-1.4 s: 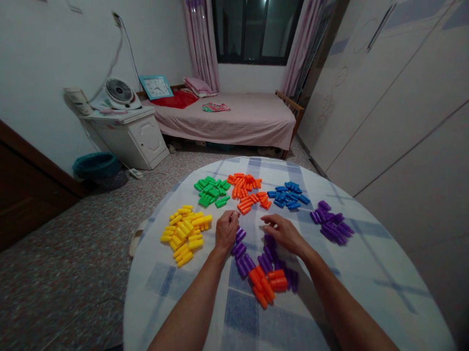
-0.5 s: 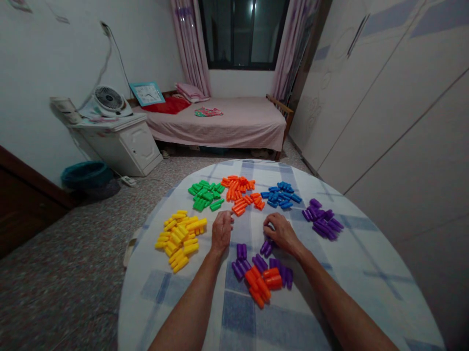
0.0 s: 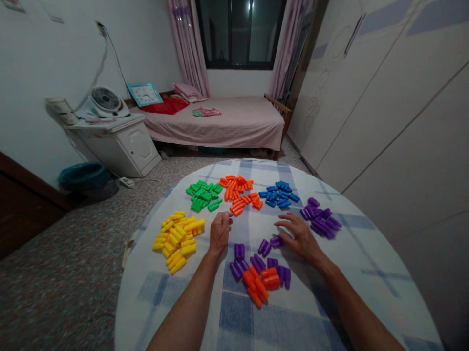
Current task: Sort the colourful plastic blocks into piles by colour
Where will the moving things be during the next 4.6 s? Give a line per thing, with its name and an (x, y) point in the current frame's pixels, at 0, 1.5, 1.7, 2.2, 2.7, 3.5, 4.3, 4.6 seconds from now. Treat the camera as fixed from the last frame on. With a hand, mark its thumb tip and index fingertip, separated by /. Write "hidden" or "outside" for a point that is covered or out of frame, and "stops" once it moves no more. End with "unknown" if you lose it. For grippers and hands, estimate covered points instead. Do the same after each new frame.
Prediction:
purple plastic block: (276, 242) (308, 233) (308, 233) (308, 233) (308, 233) (308, 233) hidden hidden
purple plastic block: (285, 277) (284, 275) (282, 274) (291, 260) (311, 248) (316, 244) (316, 244) hidden
purple plastic block: (237, 269) (237, 269) (237, 269) (237, 269) (237, 269) (252, 266) (274, 255) (300, 249)
left hand: (227, 213)/(233, 217) (237, 225)/(241, 225) (240, 235)/(243, 231) (228, 239)/(232, 237) (229, 239)/(233, 241) (253, 247)/(252, 245) (265, 254)/(273, 251) (253, 253)/(259, 248)
right hand: (284, 231)/(277, 226) (288, 269)/(273, 255) (285, 282)/(268, 263) (292, 267)/(286, 253) (314, 256)/(309, 243) (285, 272)/(275, 266) (284, 265)/(272, 250) (296, 257)/(288, 247)

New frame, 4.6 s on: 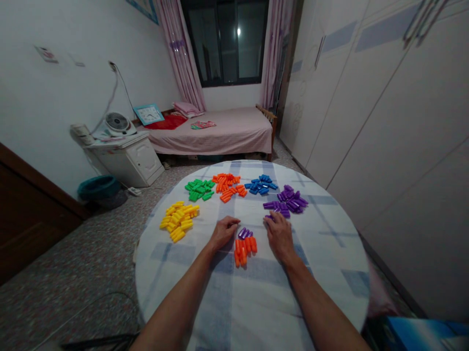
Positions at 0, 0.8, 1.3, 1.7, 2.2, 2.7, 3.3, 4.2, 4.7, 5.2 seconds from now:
purple plastic block: (268, 206) (268, 206) (268, 206) (268, 206) (268, 206) (268, 206) (268, 206) (268, 206) (268, 206) (241, 211)
purple plastic block: (270, 218) (289, 222) (289, 222) hidden hidden hidden hidden hidden hidden hidden
purple plastic block: (245, 233) (244, 233) (243, 232) (268, 219) (266, 218) (266, 218) (266, 218) (266, 218) (266, 218) (248, 227)
small bunch of orange blocks: (245, 250) (245, 250) (245, 250) (245, 250) (241, 234) (238, 209) (235, 202) (225, 194) stops
pile of yellow blocks: (179, 219) (179, 219) (179, 219) (179, 219) (179, 219) (179, 219) (179, 219) (183, 217) (181, 222) (220, 222)
pile of purple blocks: (291, 200) (291, 200) (291, 200) (291, 200) (291, 200) (291, 200) (291, 200) (291, 200) (289, 205) (259, 212)
left hand: (236, 225)/(240, 222) (228, 226)/(233, 224) (228, 226)/(233, 224) (233, 227)/(236, 225) (246, 242)/(251, 229) (241, 216)/(236, 201) (238, 205)/(239, 199) (179, 205)/(178, 202) (170, 208)/(170, 206) (217, 207)/(214, 200)
right hand: (268, 225)/(262, 220) (253, 238)/(240, 235) (249, 237)/(241, 231) (278, 224)/(273, 213) (274, 224)/(269, 214) (273, 224)/(268, 216) (272, 224)/(265, 216) (279, 218)/(276, 210) (304, 200)/(308, 196) (260, 202)/(263, 196)

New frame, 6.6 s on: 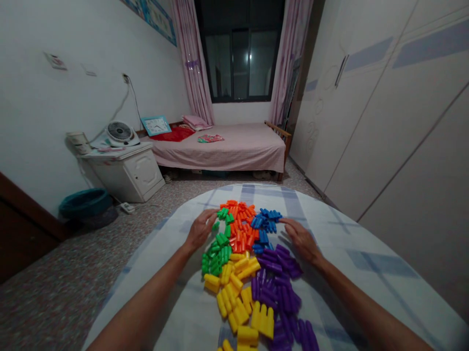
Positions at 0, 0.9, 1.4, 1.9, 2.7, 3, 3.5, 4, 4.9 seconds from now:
pile of yellow blocks: (237, 294) (237, 294) (237, 294) (237, 294) (235, 333) (241, 348) outside (246, 347) (253, 342)
pile of purple blocks: (278, 288) (283, 291) (285, 300) (285, 300) (296, 323) (302, 333) outside (298, 349) (289, 331)
pile of green blocks: (218, 246) (213, 258) (210, 256) (212, 264) (214, 287) (228, 292) hidden hidden hidden
pile of orange blocks: (241, 225) (242, 244) (241, 250) (239, 253) (257, 290) (256, 291) outside stops
pile of blue blocks: (265, 225) (267, 249) (270, 251) (268, 259) (276, 276) (280, 286) hidden hidden hidden
left hand: (215, 218)/(220, 213) (240, 218)/(247, 225) (203, 223)/(210, 221) (222, 229)/(224, 234) (205, 279)/(208, 266) (239, 273)/(235, 255) (218, 329)/(209, 280) outside/(237, 277) outside/(239, 323)
right hand: (285, 230)/(277, 224) (262, 221)/(253, 224) (250, 202)/(250, 197) (246, 224)/(246, 234) unknown

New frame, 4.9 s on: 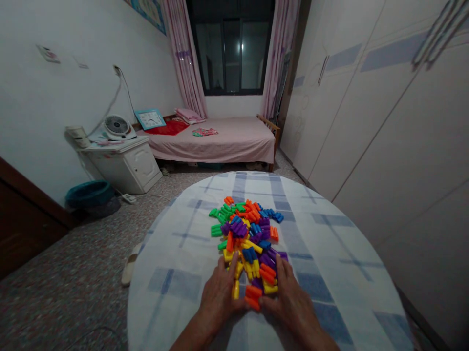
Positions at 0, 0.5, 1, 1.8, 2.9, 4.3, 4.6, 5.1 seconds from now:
pile of yellow blocks: (245, 266) (247, 240) (246, 242) hidden hidden hidden hidden hidden
pile of purple blocks: (267, 255) (262, 247) (267, 249) hidden hidden hidden hidden hidden
pile of green blocks: (224, 216) (224, 216) (222, 204) hidden hidden hidden hidden hidden
pile of blue blocks: (266, 222) (266, 222) (267, 209) hidden hidden hidden hidden hidden
heap of mixed-colour blocks: hidden hidden hidden (246, 241) (245, 235) (243, 228) (244, 231) (245, 233)
left hand: (244, 303)/(235, 253) (251, 249)/(240, 226) (219, 216)/(219, 212) (225, 232)/(230, 234) (221, 198)/(221, 195) (242, 252)/(244, 233) (236, 223)/(237, 214) (225, 224)/(220, 216)
right hand: (268, 293)/(276, 253) (253, 229)/(257, 218) (276, 218)/(272, 211) (267, 234)/(263, 223) (262, 195)/(260, 193) (248, 254)/(240, 239) (256, 214)/(250, 211) (265, 224)/(268, 215)

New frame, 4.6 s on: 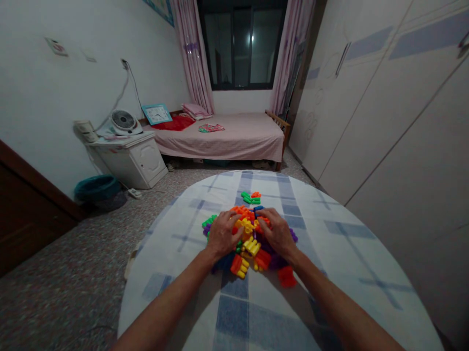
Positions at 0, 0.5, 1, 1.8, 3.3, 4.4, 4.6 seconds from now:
purple plastic block: hidden hidden hidden hidden (280, 270) (272, 285) (270, 290)
left hand: (240, 229)/(241, 219) (228, 229)/(223, 219) (219, 205)/(221, 202) (244, 331)/(253, 265) (247, 288)/(252, 280) (245, 281)/(250, 269) (244, 280)/(249, 266)
right hand: (263, 221)/(257, 217) (272, 232)/(275, 221) (266, 194)/(262, 193) (264, 315)/(252, 266) (277, 299)/(271, 294) (280, 295)/(273, 275) (275, 300)/(269, 282)

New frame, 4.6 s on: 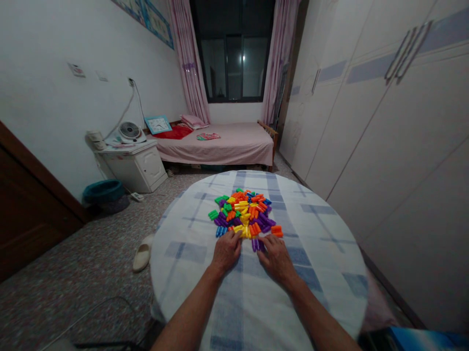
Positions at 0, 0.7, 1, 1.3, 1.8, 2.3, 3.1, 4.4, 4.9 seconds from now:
purple plastic block: (257, 245) (257, 247) (257, 247) (258, 247) (259, 243) (297, 215) stops
purple plastic block: hidden hidden hidden hidden (269, 223) (269, 223) (272, 222) (289, 212) (289, 212)
left hand: (239, 241)/(242, 232) (237, 240)/(241, 233) (236, 239)/(239, 237) (235, 239)/(237, 241) (235, 238)/(237, 240) (235, 238)/(237, 240) (235, 233)/(238, 231) (217, 216)/(217, 212) (216, 216)/(216, 212)
right hand: (261, 250)/(257, 240) (271, 242)/(267, 234) (260, 253)/(257, 240) (261, 253)/(257, 242) (263, 249)/(260, 239) (296, 220)/(299, 215) (272, 224)/(271, 219) (266, 215)/(264, 205) (273, 217)/(271, 213)

